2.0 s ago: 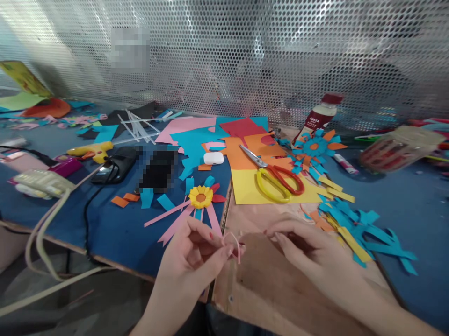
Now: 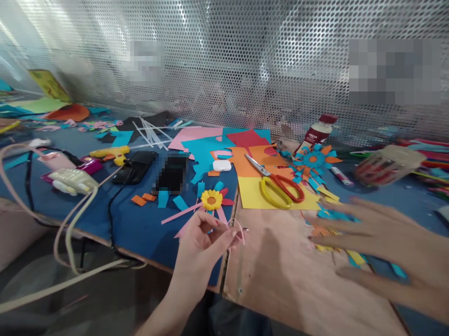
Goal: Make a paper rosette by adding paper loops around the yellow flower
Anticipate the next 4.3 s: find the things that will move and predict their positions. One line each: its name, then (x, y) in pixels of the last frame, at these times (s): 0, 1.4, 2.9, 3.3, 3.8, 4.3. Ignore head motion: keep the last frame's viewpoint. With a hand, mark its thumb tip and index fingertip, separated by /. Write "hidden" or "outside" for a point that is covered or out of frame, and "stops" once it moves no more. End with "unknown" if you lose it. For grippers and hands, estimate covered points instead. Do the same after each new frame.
thin folded pink paper strip: (241, 229) hidden (265, 253) (269, 255) (274, 259) (273, 260)
left hand: (234, 228)/(215, 228) (242, 242)/(253, 237) unknown
right hand: (329, 256)/(309, 241) (261, 231)/(256, 217) (271, 219)/(267, 205) (269, 235)/(263, 212) (275, 254)/(259, 219) (273, 257)/(258, 213)

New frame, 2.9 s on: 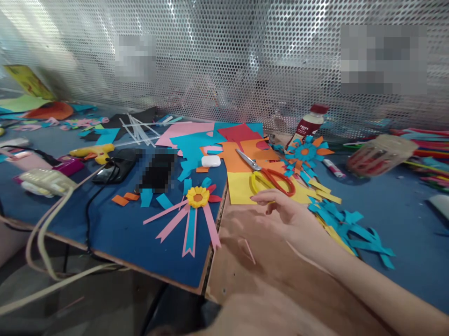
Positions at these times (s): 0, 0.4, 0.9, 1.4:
thin folded pink paper strip: (249, 250) (253, 253) (257, 256) (257, 258)
right hand: (255, 215)/(253, 201) (252, 232)/(247, 208) (257, 252)/(243, 215) (255, 255)/(242, 209)

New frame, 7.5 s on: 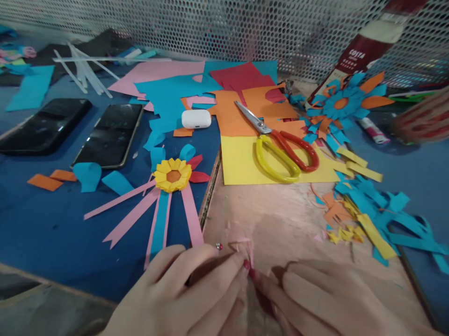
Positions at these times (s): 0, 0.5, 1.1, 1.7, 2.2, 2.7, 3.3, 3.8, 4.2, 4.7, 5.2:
thin folded pink paper strip: (248, 249) (249, 249) (248, 248) (246, 248) (249, 244) (124, 170) (113, 183) (113, 183) (113, 183) (50, 185) hidden
left hand: (231, 296)/(245, 271) (233, 295)/(248, 268) (229, 293)/(247, 271) (233, 292)/(246, 269) (222, 319)/(246, 300) (43, 310)/(54, 317) (104, 214)/(119, 205) (97, 176)/(107, 166) (84, 172)/(96, 170) (8, 170)/(26, 165) (48, 185)/(69, 175)
right hand: (286, 296)/(268, 294) (274, 300)/(264, 298) (280, 301)/(263, 300) (283, 246)/(259, 235) (251, 227)/(246, 237) (87, 154)/(106, 158) (137, 149)/(149, 141) (156, 139)/(169, 128) (144, 162)/(145, 163) (155, 145)/(151, 155) (117, 189)/(132, 177)

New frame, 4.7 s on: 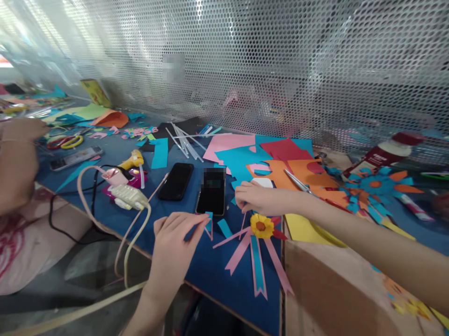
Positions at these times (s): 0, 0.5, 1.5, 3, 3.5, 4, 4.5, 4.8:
thin folded pink paper strip: (210, 230) hidden hidden hidden hidden (198, 242) stops
wider pink paper strip: (230, 238) (230, 238) (235, 241) (137, 243) (146, 237) (85, 257) (265, 271) (272, 245)
yellow hot glue gun: (133, 161) (133, 161) (133, 161) (126, 162) (127, 138) (130, 88) (237, 211) (256, 229)
left hand: (206, 222)/(210, 220) (213, 231)/(221, 226) (223, 243)/(228, 245) (142, 244)/(145, 240) (150, 241)/(153, 233) (94, 262)/(87, 267) (272, 308)/(271, 313) (267, 259)/(269, 261)
right hand: (249, 207)/(247, 214) (241, 237)/(243, 229) (246, 235)/(250, 239) (129, 156)/(136, 153) unknown

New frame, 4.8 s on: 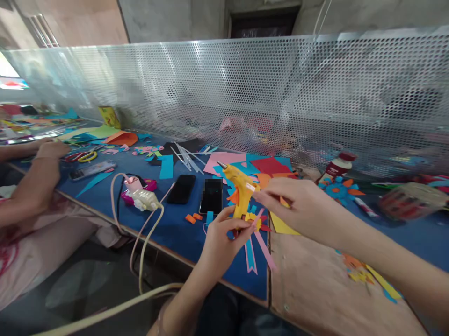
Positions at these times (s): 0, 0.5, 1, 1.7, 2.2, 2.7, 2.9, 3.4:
wider pink paper strip: (257, 221) (252, 222) (251, 228) (248, 230) (242, 219) (238, 215) (237, 216) (236, 219)
yellow hot glue gun: (242, 188) (237, 187) (245, 195) (242, 194) (222, 191) (216, 191) (213, 190) (217, 189)
left hand: (253, 227)/(254, 230) (246, 223)/(249, 222) (249, 234)/(253, 236) (247, 238)/(241, 235) (241, 224)/(237, 227) (238, 222)/(236, 223) (238, 224)/(236, 223) (239, 225)/(238, 226)
right hand: (257, 196)/(274, 210) (256, 222)/(270, 231) (258, 226)/(260, 233) (255, 238)/(254, 240) (249, 222)/(248, 224) (241, 221)/(240, 222) (240, 220)/(238, 221) (243, 201)/(233, 208)

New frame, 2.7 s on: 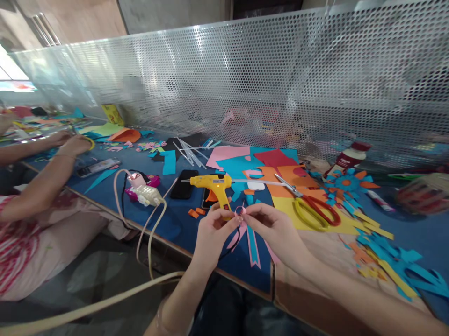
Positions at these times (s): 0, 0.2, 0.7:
right hand: (243, 216)/(242, 217) (242, 215)/(240, 216) (245, 195)/(235, 203)

